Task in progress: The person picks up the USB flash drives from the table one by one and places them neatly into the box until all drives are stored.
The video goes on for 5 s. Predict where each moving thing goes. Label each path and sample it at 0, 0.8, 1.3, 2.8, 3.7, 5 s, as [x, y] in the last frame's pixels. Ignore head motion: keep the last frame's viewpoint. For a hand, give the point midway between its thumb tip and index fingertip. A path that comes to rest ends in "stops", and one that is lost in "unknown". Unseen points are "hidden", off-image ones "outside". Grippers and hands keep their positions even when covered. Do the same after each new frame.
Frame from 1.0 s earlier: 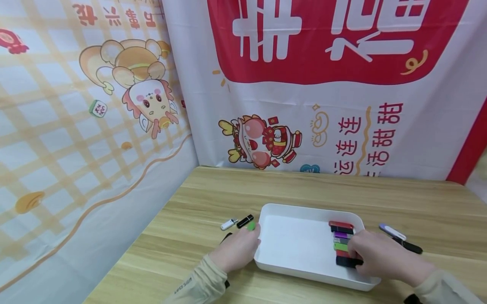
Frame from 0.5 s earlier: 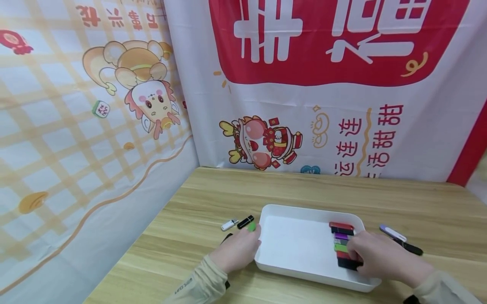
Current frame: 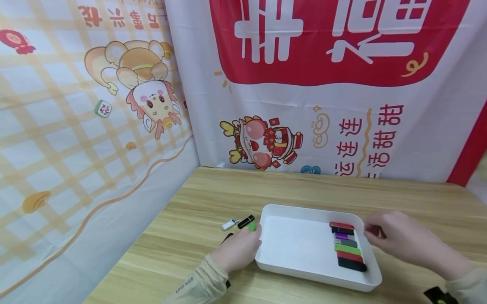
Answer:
rounded black USB drive: [408, 246] [408, 246] [408, 246] [407, 251] [399, 243] [358, 258]
right hand: [360, 238] [417, 237] [413, 248] [410, 254] [407, 247] [361, 264]

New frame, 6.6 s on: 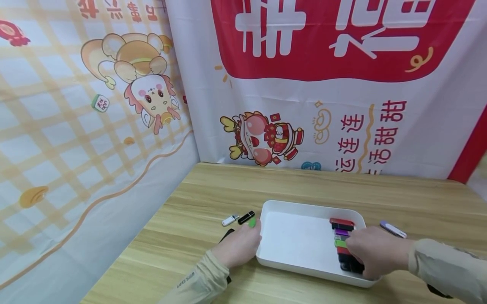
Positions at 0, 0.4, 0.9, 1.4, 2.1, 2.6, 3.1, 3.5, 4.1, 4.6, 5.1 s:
lavender and white USB drive: [393, 229] [393, 229] [393, 229] [391, 228] [390, 228] [390, 227] [388, 219] [383, 212] [369, 207] [366, 222] [349, 252]
right hand: [359, 264] [358, 238] [385, 226] [389, 230] [389, 230] [389, 228] [387, 223] [381, 217] [366, 216] [364, 232] [349, 257]

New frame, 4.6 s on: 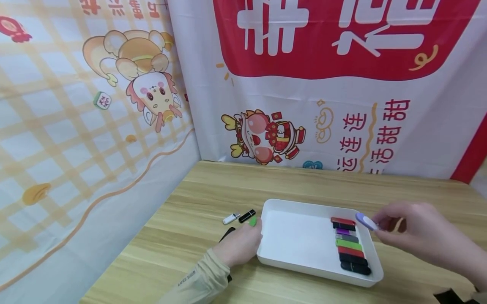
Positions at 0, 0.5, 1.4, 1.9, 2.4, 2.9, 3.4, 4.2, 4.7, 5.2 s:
lavender and white USB drive: [368, 222] [350, 251] [351, 270] [352, 271] [357, 275] stops
left hand: [258, 226] [257, 226] [257, 226] [258, 226] [258, 226] [259, 225] [258, 225] [259, 226] [252, 229] [228, 209]
right hand: [366, 232] [350, 257] [354, 268] [355, 269] [365, 246] [367, 252] [368, 254] [367, 258] stops

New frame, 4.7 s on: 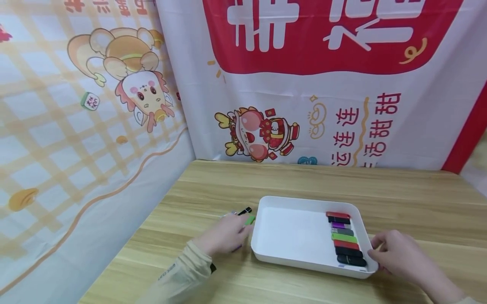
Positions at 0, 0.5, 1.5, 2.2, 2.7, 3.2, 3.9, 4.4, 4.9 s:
white USB drive: [227, 217] [227, 217] [229, 216] [228, 217] [229, 217] [230, 217] [241, 197] [255, 193] [267, 195]
left hand: [248, 228] [223, 209] [221, 221] [219, 221] [220, 222] [220, 221] [233, 205] [245, 198] [256, 200]

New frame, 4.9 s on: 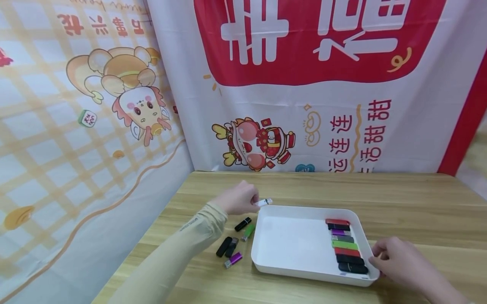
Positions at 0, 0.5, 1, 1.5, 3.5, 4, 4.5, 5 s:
white USB drive: [264, 203] [274, 212] [276, 218] stops
left hand: [254, 209] [264, 215] [265, 217] [263, 217] [254, 202] [233, 223] [236, 225] [235, 227]

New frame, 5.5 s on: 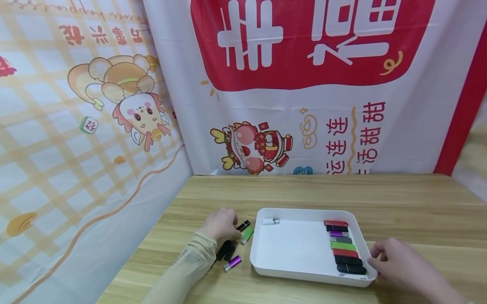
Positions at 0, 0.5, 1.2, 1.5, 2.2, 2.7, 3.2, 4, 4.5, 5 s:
black USB drive with silver band: [243, 226] [243, 226] [243, 226] [243, 226] [243, 227] [243, 227] [243, 228] [239, 218] [241, 214] [251, 213]
left hand: [235, 233] [234, 233] [233, 233] [233, 233] [233, 233] [234, 233] [231, 234] [228, 227] [231, 222] [242, 220]

